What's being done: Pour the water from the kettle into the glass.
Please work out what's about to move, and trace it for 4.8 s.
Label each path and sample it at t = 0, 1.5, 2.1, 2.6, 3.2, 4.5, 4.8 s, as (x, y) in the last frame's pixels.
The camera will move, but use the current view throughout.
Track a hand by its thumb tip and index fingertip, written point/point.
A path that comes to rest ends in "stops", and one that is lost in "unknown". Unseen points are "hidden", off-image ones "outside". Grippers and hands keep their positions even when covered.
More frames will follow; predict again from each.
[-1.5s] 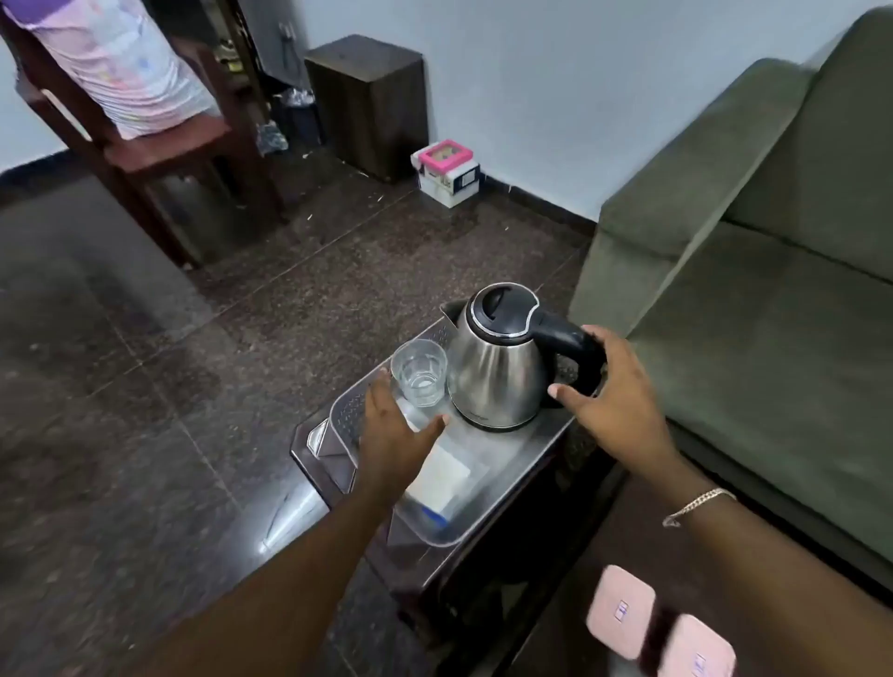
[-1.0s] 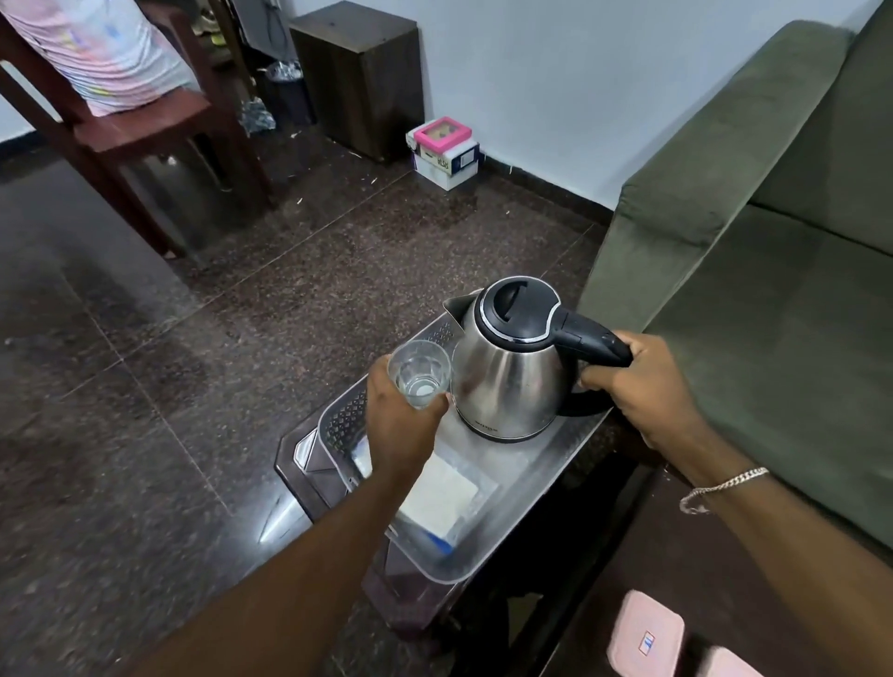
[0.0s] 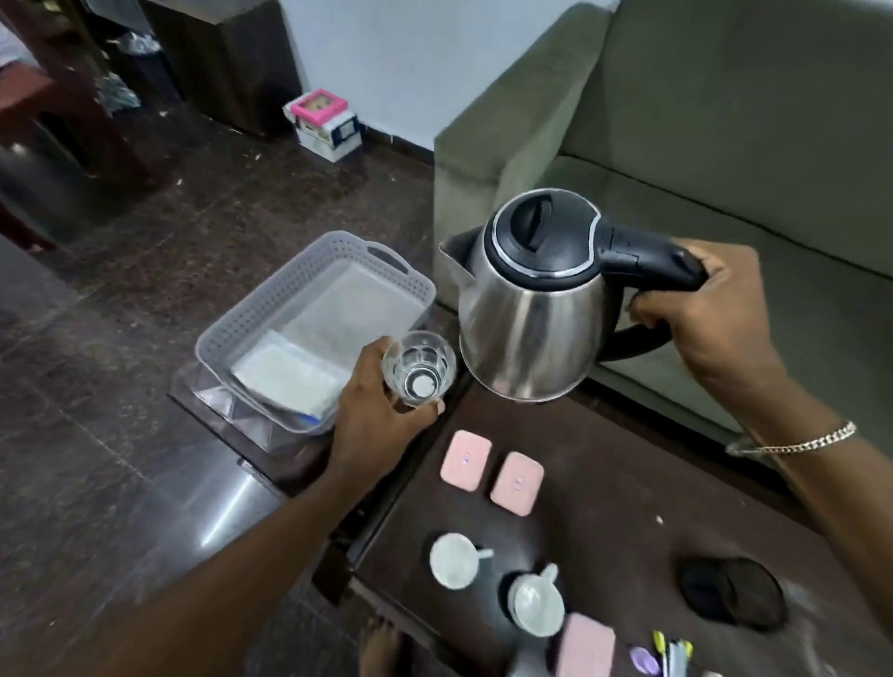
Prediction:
steel electric kettle: (537, 300) (860, 577) (873, 566) outside outside (869, 570) (814, 557)
clear drinking glass: (419, 368) (644, 543) (636, 536) stops
left hand: (441, 406)/(406, 346) (655, 588)/(641, 521) (649, 579)/(636, 516) (654, 583)/(641, 513) (654, 584)/(638, 511) (668, 586)/(602, 486) (704, 579)/(667, 471)
right hand: (636, 314)/(642, 293) outside outside outside outside outside outside

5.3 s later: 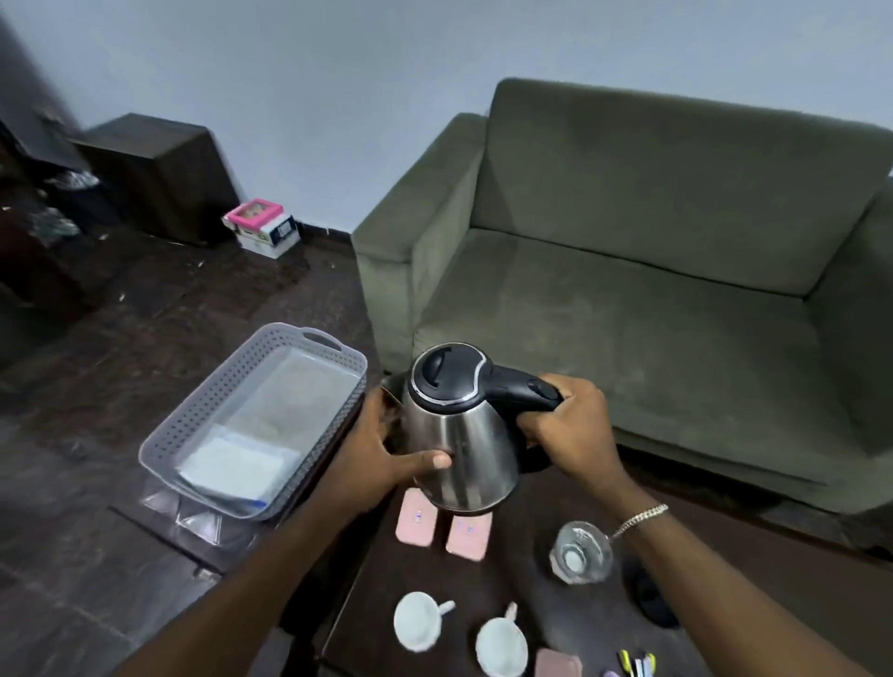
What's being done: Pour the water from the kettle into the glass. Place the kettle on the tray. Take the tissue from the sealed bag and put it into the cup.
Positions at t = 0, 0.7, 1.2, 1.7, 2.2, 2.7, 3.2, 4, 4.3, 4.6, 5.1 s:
steel electric kettle: (460, 430) (269, 352) (283, 360) (277, 364) stops
clear zip bag with blue seal: (237, 468) (237, 468) (237, 468) (237, 468) (232, 449) (293, 420) (459, 447) (625, 513) (720, 552) (740, 547) (660, 479)
white tissue: (233, 468) (233, 468) (233, 468) (233, 468) (229, 450) (297, 415) (472, 452) (628, 524) (635, 512) (641, 499) (651, 480)
left hand: (446, 461)/(415, 381) (239, 377)/(217, 319) (251, 376)/(230, 327) (229, 462)/(207, 416) (223, 430)/(213, 437) (287, 415)/(283, 413) (428, 430)/(429, 443) (589, 492)/(619, 440) (685, 548)/(722, 494) (699, 565)/(735, 514) (618, 505)/(637, 459)
right hand: (529, 425)/(540, 417) (304, 349)/(310, 338) (310, 357)/(314, 347) (251, 421)/(254, 403) (223, 478)/(235, 441) (282, 411)/(280, 424) (490, 425)/(526, 385) (678, 493)/(667, 495) (691, 520)/(687, 535) (685, 514)/(694, 544) (642, 522)/(620, 505)

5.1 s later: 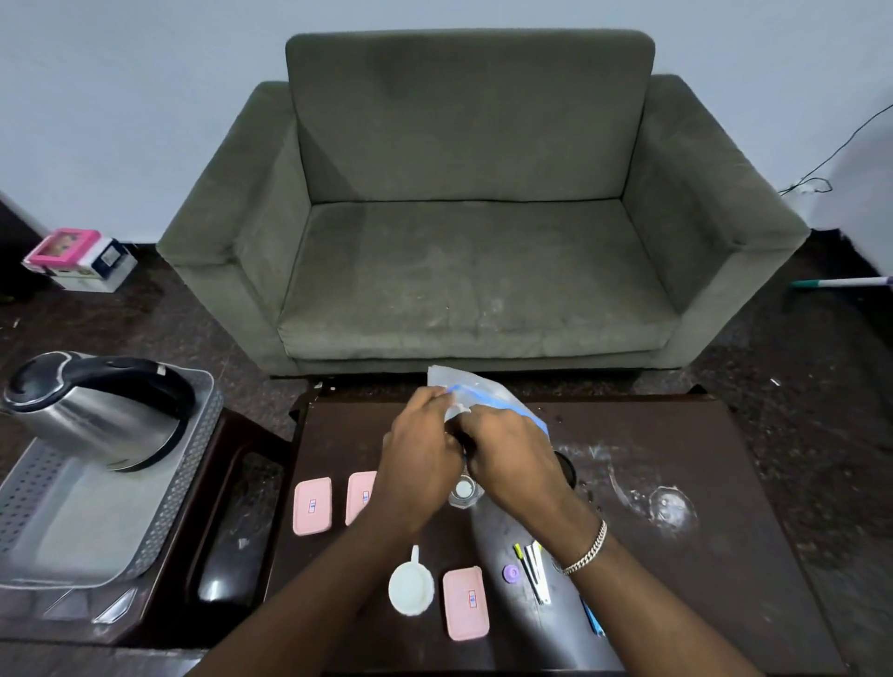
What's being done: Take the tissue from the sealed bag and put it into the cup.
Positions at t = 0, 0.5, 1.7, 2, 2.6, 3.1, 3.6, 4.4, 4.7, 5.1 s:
clear zip bag with blue seal: (481, 402) (501, 420) (504, 423) (501, 435) (494, 435) (477, 428) (464, 383) (473, 380) (489, 385) (503, 385)
white tissue: (460, 408) (493, 381) (584, 415) (583, 478) (561, 472) stops
left hand: (446, 437)/(458, 392) (456, 415)/(465, 397) (450, 424)/(461, 383) (448, 434)/(460, 396) (447, 436)/(457, 396) (442, 434)/(439, 398) (429, 380)/(393, 362) (434, 408)/(434, 345) (442, 399)/(440, 359) (439, 365)/(420, 363)
right hand: (467, 445)/(450, 436) (493, 384)/(497, 327) (609, 431)/(606, 417) (604, 489)/(604, 480) (594, 472)/(581, 467) (546, 436)/(566, 409) (509, 413)/(508, 403) (520, 391)/(515, 350) (534, 388)/(530, 354) (547, 350)/(563, 379)

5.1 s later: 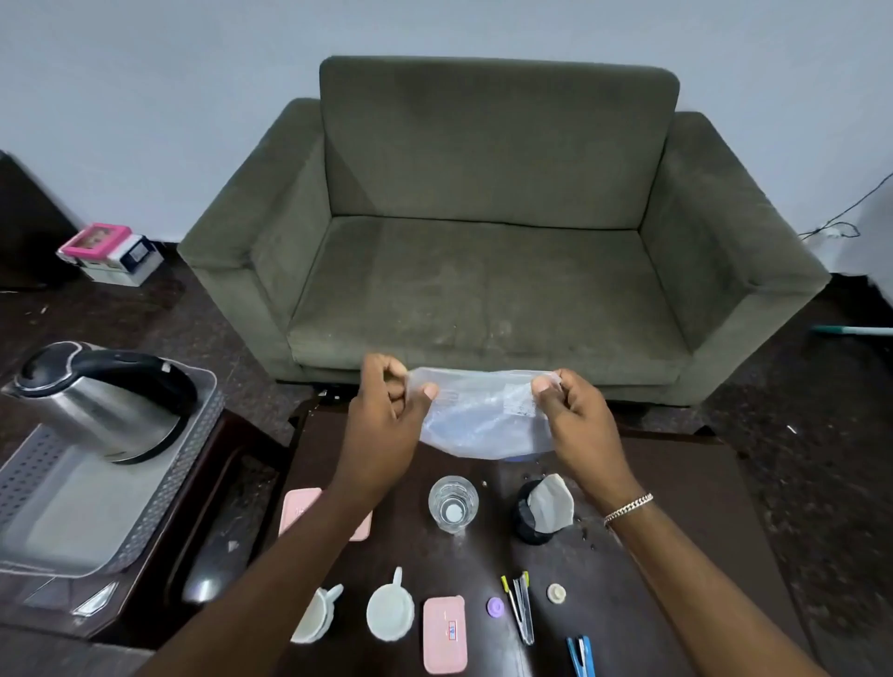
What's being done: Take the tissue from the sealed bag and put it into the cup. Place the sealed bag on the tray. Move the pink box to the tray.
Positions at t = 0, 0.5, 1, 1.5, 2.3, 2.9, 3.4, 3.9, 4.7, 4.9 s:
clear zip bag with blue seal: (483, 413) (308, 441) (49, 503) (65, 518) (54, 528) (46, 540) stops
small pink box: (297, 508) (297, 508) (297, 508) (297, 508) (297, 508) (298, 515) (310, 514) (108, 487) (89, 526) (71, 519)
small pink box: (360, 526) (360, 526) (360, 526) (360, 526) (360, 526) (346, 511) (350, 512) (187, 475) (120, 525) (110, 521)
left hand: (428, 386)/(408, 382) (285, 467)/(284, 423) (9, 521)/(12, 497) (38, 536)/(37, 508) (79, 507)/(69, 475) (287, 540)/(290, 472) (294, 543)/(310, 481) (87, 533)/(113, 447) (44, 554)/(99, 488) (49, 547)/(85, 475)
right hand: (539, 379)/(553, 410) (355, 450)/(344, 420) (94, 507)/(100, 494) (97, 532)/(103, 530) (99, 506)/(92, 489) (337, 538)/(348, 479) (342, 538)/(348, 477) (152, 515)/(187, 435) (90, 559)/(122, 488) (97, 545)/(114, 483)

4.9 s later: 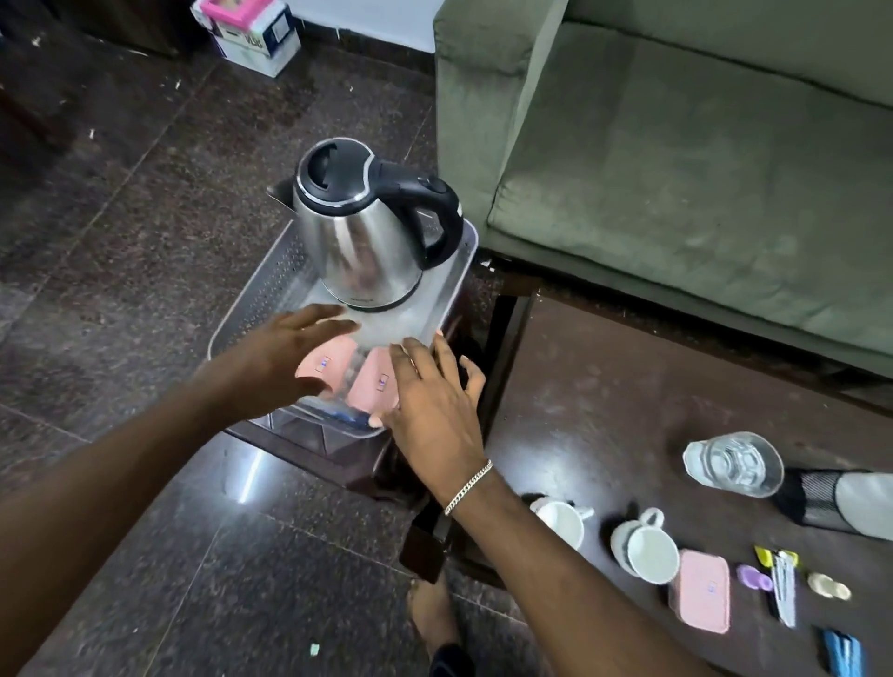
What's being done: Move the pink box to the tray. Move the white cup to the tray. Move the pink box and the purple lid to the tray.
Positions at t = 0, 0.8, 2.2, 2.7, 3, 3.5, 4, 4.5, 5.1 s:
small pink box: (702, 590) (702, 590) (702, 590) (702, 590) (702, 590) (702, 590) (706, 588) (488, 418) (259, 347)
white cup: (560, 523) (554, 523) (308, 291) (305, 292) (296, 289) stops
white cup: (647, 551) (647, 553) (405, 312) stops
small purple lid: (754, 578) (754, 578) (754, 578) (754, 578) (754, 578) (754, 578) (749, 582) (588, 455) (385, 374)
left hand: (322, 396)/(354, 324) (552, 564)/(581, 506) (309, 306)/(288, 262) (326, 302)/(302, 258) (448, 344)/(420, 317) (712, 609)/(713, 511) (700, 632)/(718, 551) (479, 469)/(504, 372) (241, 390)/(276, 308)
right hand: (383, 414)/(396, 347) (640, 584)/(641, 526) (398, 333)/(408, 286) (409, 337)/(420, 291) (518, 398)/(532, 361) (777, 584)/(791, 558) (766, 598)/(762, 584) (594, 466)/(592, 459) (378, 382)/(381, 371)

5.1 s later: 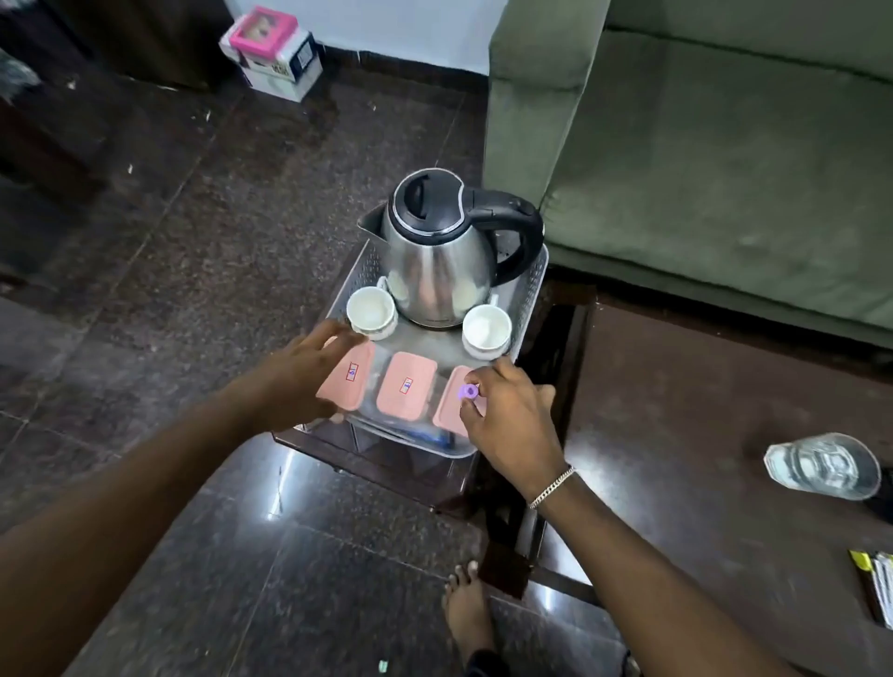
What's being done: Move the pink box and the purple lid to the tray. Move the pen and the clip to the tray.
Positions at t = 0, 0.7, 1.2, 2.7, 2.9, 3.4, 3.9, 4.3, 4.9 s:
small pink box: (347, 373) (360, 366) (369, 365) stops
bunch of pens with yellow caps: (878, 584) (878, 584) (878, 584) (877, 570) (867, 570) (776, 507) (607, 420) (471, 374) (367, 359)
blue stapler-like clip: outside outside outside outside outside (870, 560) (696, 460) (564, 396) (414, 365)
left hand: (334, 415)/(361, 334) (342, 391)/(363, 348) (530, 429)/(532, 357) outside/(884, 559) outside/(881, 564) (808, 535)/(791, 500) (631, 442)/(616, 408) (489, 390)/(470, 356) (373, 372)/(362, 346)
right hand: (470, 402)/(469, 390) (473, 413)/(474, 387) (585, 440)/(599, 395) outside outside (871, 575)/(891, 542) (692, 474)/(705, 440) (556, 407)/(565, 369) (411, 371)/(417, 348)

